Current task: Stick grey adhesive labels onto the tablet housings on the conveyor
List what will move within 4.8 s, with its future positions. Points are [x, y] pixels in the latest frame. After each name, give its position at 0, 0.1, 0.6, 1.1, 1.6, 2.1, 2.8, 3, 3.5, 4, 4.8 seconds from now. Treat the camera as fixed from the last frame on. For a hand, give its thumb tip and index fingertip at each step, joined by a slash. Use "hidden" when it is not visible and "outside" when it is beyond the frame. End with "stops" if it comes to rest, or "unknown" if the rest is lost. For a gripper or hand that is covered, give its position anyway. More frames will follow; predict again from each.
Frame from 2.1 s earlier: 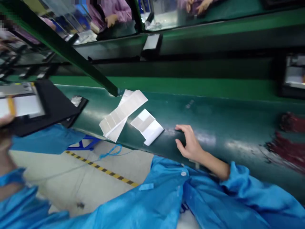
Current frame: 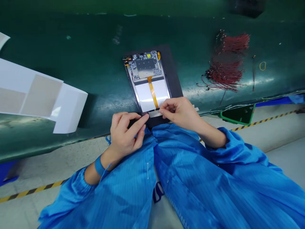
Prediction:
small grey adhesive label: [154, 114] [155, 113] [154, 113] [154, 113] [159, 109] [157, 111] stops
left hand: [141, 125]/[148, 116] [144, 125]/[151, 116] [147, 122]/[153, 112] [146, 122]/[152, 113] [155, 123]/[163, 109] [145, 118]/[158, 104] [169, 100]/[166, 105] [152, 108]/[153, 98] [152, 122]/[158, 116] [158, 121]/[166, 115] [121, 64]/[117, 64]
right hand: [159, 111]/[161, 115] [159, 111]/[160, 115] [160, 111]/[161, 115] [160, 111]/[163, 114] [172, 112]/[173, 114] [197, 84]/[193, 88] [174, 96]/[169, 102] [172, 108]/[170, 112] [168, 113]/[168, 115] [168, 113]/[169, 116] [165, 84]/[161, 84]

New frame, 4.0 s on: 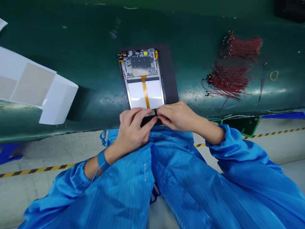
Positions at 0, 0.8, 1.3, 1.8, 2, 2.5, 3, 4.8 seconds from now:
left hand: [148, 123]/[157, 118] [115, 60]/[112, 60] [125, 58]/[118, 61] [122, 60]/[115, 60] [124, 59]/[118, 61] [115, 60]/[109, 59] [62, 38]/[47, 30] outside
right hand: [160, 116]/[161, 119] [159, 86]/[155, 86] [159, 88]/[157, 87] [161, 87]/[159, 86] stops

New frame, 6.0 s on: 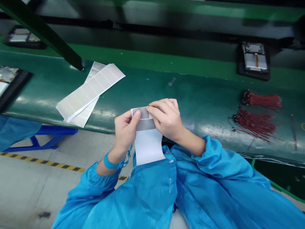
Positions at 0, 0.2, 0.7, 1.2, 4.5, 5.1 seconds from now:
open tablet housing on black foam pad: [24, 36] [24, 36] [24, 36] [24, 36] hidden [185, 120]
curled white backing sheet with grey labels: [147, 134] [149, 134] [147, 141] [150, 133] [134, 106] [134, 106]
small grey adhesive label: [144, 113] [149, 113] [151, 113] [153, 84] [259, 108] [221, 112]
left hand: [140, 112]/[142, 113] [151, 116]/[148, 113] [148, 120]/[144, 102] [153, 115]/[141, 101] unknown
right hand: [151, 110]/[144, 112] [154, 110]/[151, 112] [156, 111]/[157, 114] [162, 108]/[162, 94] [270, 108]/[259, 111] [230, 112]/[224, 115]

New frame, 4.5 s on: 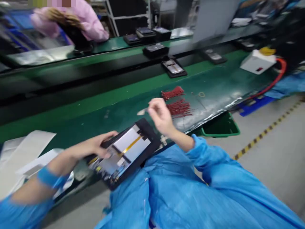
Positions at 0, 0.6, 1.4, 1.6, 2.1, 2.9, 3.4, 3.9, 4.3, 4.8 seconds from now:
open tablet housing on black foam pad: hidden [130, 139] [120, 129] stops
small grey adhesive label: [142, 112] [143, 120] [129, 143] [128, 145] [129, 145] stops
right hand: [145, 110]/[146, 112] [147, 117]/[149, 119] [136, 140]/[137, 141] [134, 142]/[134, 144] [136, 142]/[135, 143] stops

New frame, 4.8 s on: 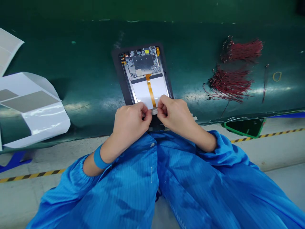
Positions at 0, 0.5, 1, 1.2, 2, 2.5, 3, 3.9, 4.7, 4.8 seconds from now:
left hand: [146, 113]/[144, 117] [147, 113]/[144, 117] [143, 118]/[149, 110] [143, 120]/[152, 111] [147, 125]/[159, 114] [146, 129]/[149, 112] [151, 123]/[150, 123] [138, 115]/[152, 111] [140, 126]/[148, 123] [141, 126]/[149, 123]
right hand: [161, 110]/[158, 110] [160, 109]/[158, 109] [161, 115]/[158, 112] [163, 114]/[157, 110] [202, 87]/[200, 88] [186, 101]/[185, 106] [156, 123]/[155, 125] [172, 100]/[175, 103] [164, 114]/[165, 117] [164, 114]/[164, 117]

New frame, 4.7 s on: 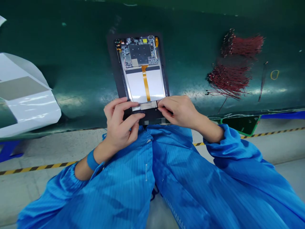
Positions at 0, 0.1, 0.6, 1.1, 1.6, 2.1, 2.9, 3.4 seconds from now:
left hand: [135, 118]/[143, 116] [136, 119]/[145, 116] [146, 114]/[159, 110] [142, 114]/[154, 108] [116, 46]/[106, 45] [118, 44]/[110, 47] [72, 25]/[48, 26] [78, 60]/[79, 51]
right hand: [161, 107]/[161, 111] [160, 107]/[161, 111] [161, 108]/[160, 111] [164, 104]/[162, 104] [167, 88]/[162, 87] [166, 90]/[163, 90] [165, 92]/[162, 91] [179, 81]/[174, 80]

